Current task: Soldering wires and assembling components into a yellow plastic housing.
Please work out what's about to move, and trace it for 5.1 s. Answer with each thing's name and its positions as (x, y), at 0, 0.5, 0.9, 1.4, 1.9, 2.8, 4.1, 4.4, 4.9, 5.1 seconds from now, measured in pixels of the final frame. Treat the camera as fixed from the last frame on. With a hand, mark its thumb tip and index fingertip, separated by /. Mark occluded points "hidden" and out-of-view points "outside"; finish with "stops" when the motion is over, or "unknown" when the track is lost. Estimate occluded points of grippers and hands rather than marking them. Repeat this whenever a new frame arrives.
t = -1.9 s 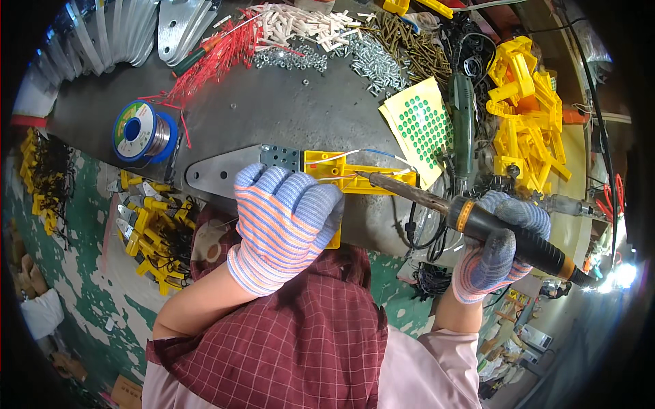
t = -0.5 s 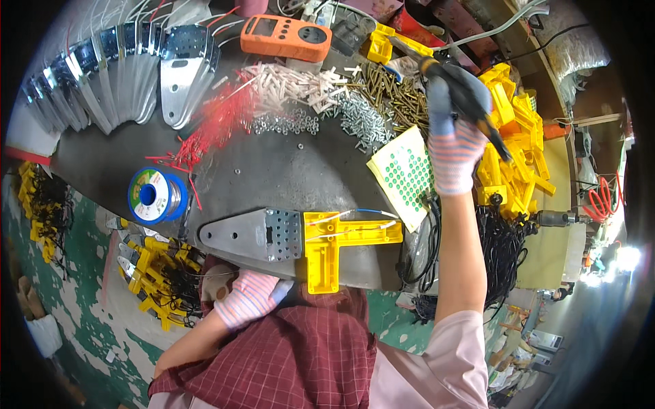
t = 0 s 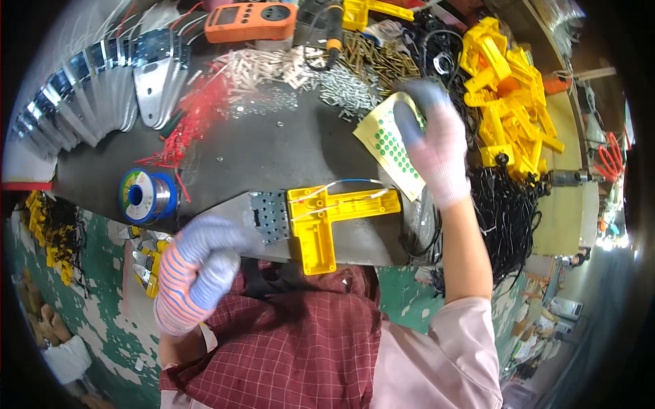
yellow housing with metal heating plate: (293, 215) (311, 231) (324, 225) (325, 227) (325, 227) (326, 228) (322, 230) (318, 221) stops
black power cord: (422, 233) (427, 231) (431, 229) (432, 208) (435, 205) (437, 208) (439, 211) (433, 224) stops
left hand: (232, 256)/(250, 245) (389, 202)/(375, 188) (343, 214)/(340, 210) (339, 210)/(341, 195) (337, 208)/(341, 196) (341, 210)/(340, 202) (336, 204)/(342, 186) (345, 196)/(339, 188) (325, 192)/(328, 182) (327, 190)/(328, 181)
right hand: (401, 107)/(401, 84) (399, 205)/(403, 192) (413, 219)/(416, 209) (382, 221)/(385, 213) (375, 222)/(378, 211) (375, 219)/(376, 211) (372, 214)/(376, 205) (335, 227)/(347, 222) (354, 223)/(361, 220) (353, 220)/(361, 222)

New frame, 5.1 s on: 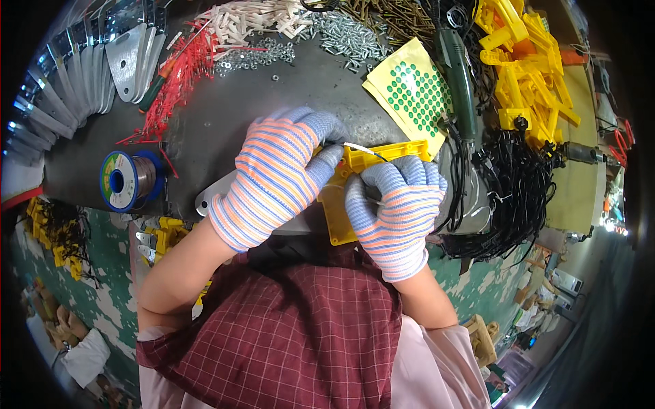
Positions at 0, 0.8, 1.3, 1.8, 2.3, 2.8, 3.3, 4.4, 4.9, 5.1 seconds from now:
yellow housing with metal heating plate: (327, 186) (322, 184) (317, 179) (321, 184) (324, 176) (302, 151) (317, 181) (283, 154) (291, 163) (291, 163)
small green hand screwdriver: (154, 91) (154, 91) (146, 87) (224, 104) (384, 161) (290, 116) (218, 89) (253, 86) stops
black power cord: (455, 186) (455, 186) (455, 186) (455, 186) (455, 186) (455, 186) hidden (424, 160) (418, 155) (419, 156)
left hand: (330, 149)/(330, 138) (339, 150)/(330, 133) (339, 155)/(335, 141) (339, 150)/(329, 134) (338, 149)/(332, 125) (434, 252)/(450, 225) (315, 206)/(293, 142) (273, 187)/(272, 120) (352, 121)/(348, 65) (322, 186)/(325, 161)
right hand: (361, 181)/(372, 184) (353, 196)/(357, 172) (158, 97)/(152, 90) (532, 191)/(484, 172) (472, 172)/(414, 192) (399, 158)/(349, 144) (227, 125)/(230, 95) (419, 156)/(410, 142) (413, 158)/(402, 144) (415, 157)/(405, 144)

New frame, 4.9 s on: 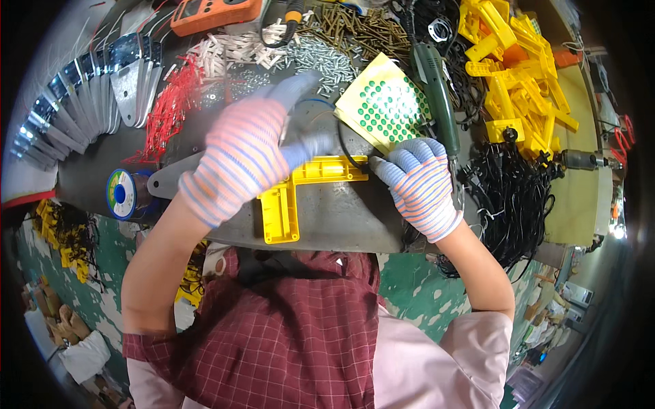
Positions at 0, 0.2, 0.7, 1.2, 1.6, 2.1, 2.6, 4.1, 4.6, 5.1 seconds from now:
yellow housing with metal heating plate: (262, 184) (262, 184) (259, 170) (267, 184) (261, 175) (262, 183) (262, 177) (266, 163) (271, 177) (263, 184)
yellow plastic housing cover: hidden hidden hidden (529, 76) (529, 76) (510, 53) (489, 129) (292, 161) (300, 173) (299, 183)
black power cord: (394, 174) (396, 175) (416, 221) stops
left hand: (317, 144)/(313, 92) (289, 205)/(291, 183) (284, 215)/(288, 195) (266, 210)/(296, 168) (266, 209)/(291, 172) (271, 215)/(296, 177) (277, 200)/(306, 164) (275, 222)/(311, 186) (317, 245)/(323, 217) (303, 218)/(299, 184)
right hand: (391, 177)/(378, 164) (394, 176)/(380, 163) (312, 188)/(310, 162) (319, 191)/(319, 166) (462, 76)/(467, 61) (477, 40)/(495, 51) (476, 122)/(429, 122) (314, 166)/(314, 131) (314, 155)/(322, 124) (356, 121)/(359, 98)

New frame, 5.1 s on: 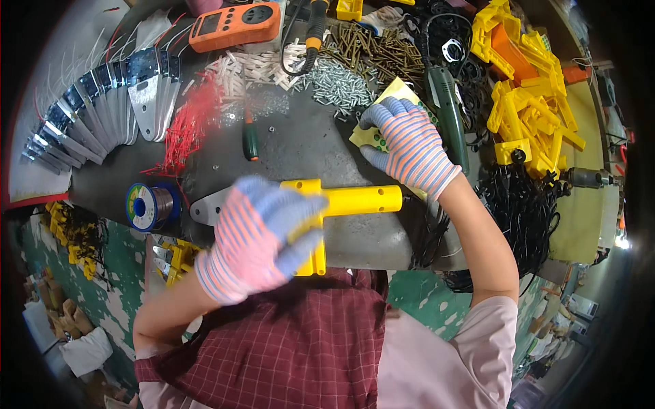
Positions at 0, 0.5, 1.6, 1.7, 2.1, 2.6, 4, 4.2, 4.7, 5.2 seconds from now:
yellow plastic housing cover: (319, 202) (319, 202) (319, 202) (319, 202) (319, 202) (319, 202) (319, 202) (313, 217) (313, 213) (310, 202)
yellow sheet of green stickers: (394, 128) (408, 131) stops
left hand: (318, 239)/(315, 207) (304, 109)/(304, 98) (278, 118)/(282, 104) (263, 184)/(266, 171) (293, 281)/(298, 265) (295, 289)/(307, 275) (331, 127)/(331, 118) (374, 187)/(382, 177) (355, 213)/(361, 184) (353, 208)/(351, 173)
right hand: (369, 144)/(372, 122) (350, 129)/(354, 113) (322, 130)/(330, 113) (342, 163)/(335, 141) (333, 274)/(330, 262) (340, 278)/(344, 256) (385, 240)/(404, 224) (371, 227)/(391, 216) (376, 218)/(372, 207) (381, 68)/(386, 59)

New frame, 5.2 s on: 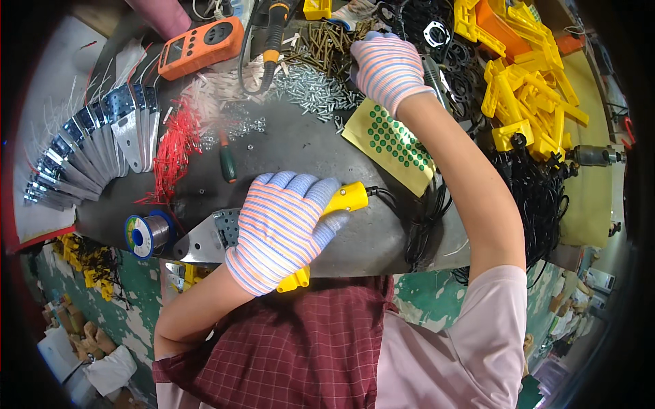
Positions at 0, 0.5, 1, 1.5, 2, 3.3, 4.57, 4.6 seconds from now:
yellow housing with metal heating plate: (261, 225) (245, 239) (245, 239) (245, 239) (245, 239) (253, 234) stops
yellow plastic housing cover: (297, 217) (278, 239) (278, 239) (278, 239) (278, 239) (289, 227) (275, 230) (273, 229)
dark green electric screwdriver: (438, 102) (438, 102) (438, 102) (438, 102) (439, 106) (470, 207) (247, 255) (225, 246)
long brass screw: hidden (310, 181) (279, 203) hidden hidden hidden hidden hidden
long brass screw: hidden (317, 182) (298, 241) hidden hidden hidden hidden hidden
left hand: (339, 220)/(334, 184) (307, 199)/(293, 159) (279, 196)/(284, 178) (311, 218)/(318, 202) (306, 228)/(326, 196) (329, 240)/(325, 201) (286, 285)/(279, 271) (287, 283)/(282, 270)
right hand: (359, 65)/(364, 55) (319, 196)/(322, 179) (314, 253)/(328, 238) (288, 277)/(290, 240) (435, 118)/(454, 90) (474, 163)/(441, 151) (235, 290)/(240, 217) (219, 289)/(226, 216)

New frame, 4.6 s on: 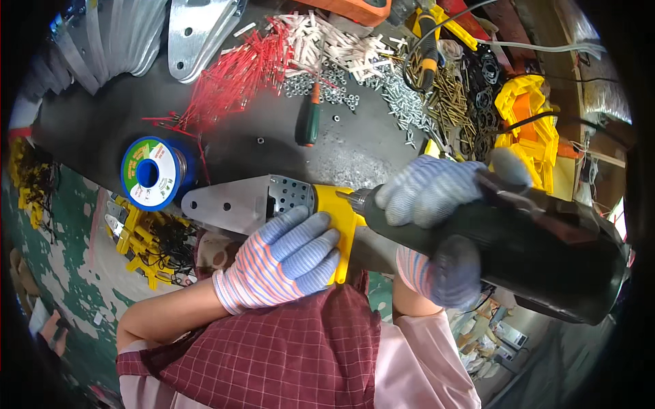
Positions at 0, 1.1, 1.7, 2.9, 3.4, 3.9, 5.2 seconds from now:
yellow housing with metal heating plate: (314, 206) (335, 174) (336, 174) (351, 223) (328, 218) stops
yellow plastic housing cover: (339, 210) (369, 190) (360, 188) (375, 241) (370, 231) stops
dark green electric screwdriver: (501, 240) (487, 352) (470, 330) (506, 299) (464, 230) (456, 226) (460, 232)
left hand: (322, 268)/(331, 254) (318, 214)/(363, 203) (320, 194)/(332, 145) (332, 244)/(351, 194) (330, 253)/(341, 198) (332, 253)/(344, 201) (326, 218)/(328, 207)
right hand: (475, 276)/(447, 207) (462, 340)/(475, 296) (441, 317)/(462, 262) (562, 323)/(576, 231) (507, 232)/(495, 209) (497, 219)/(482, 196) (501, 227)/(488, 209)

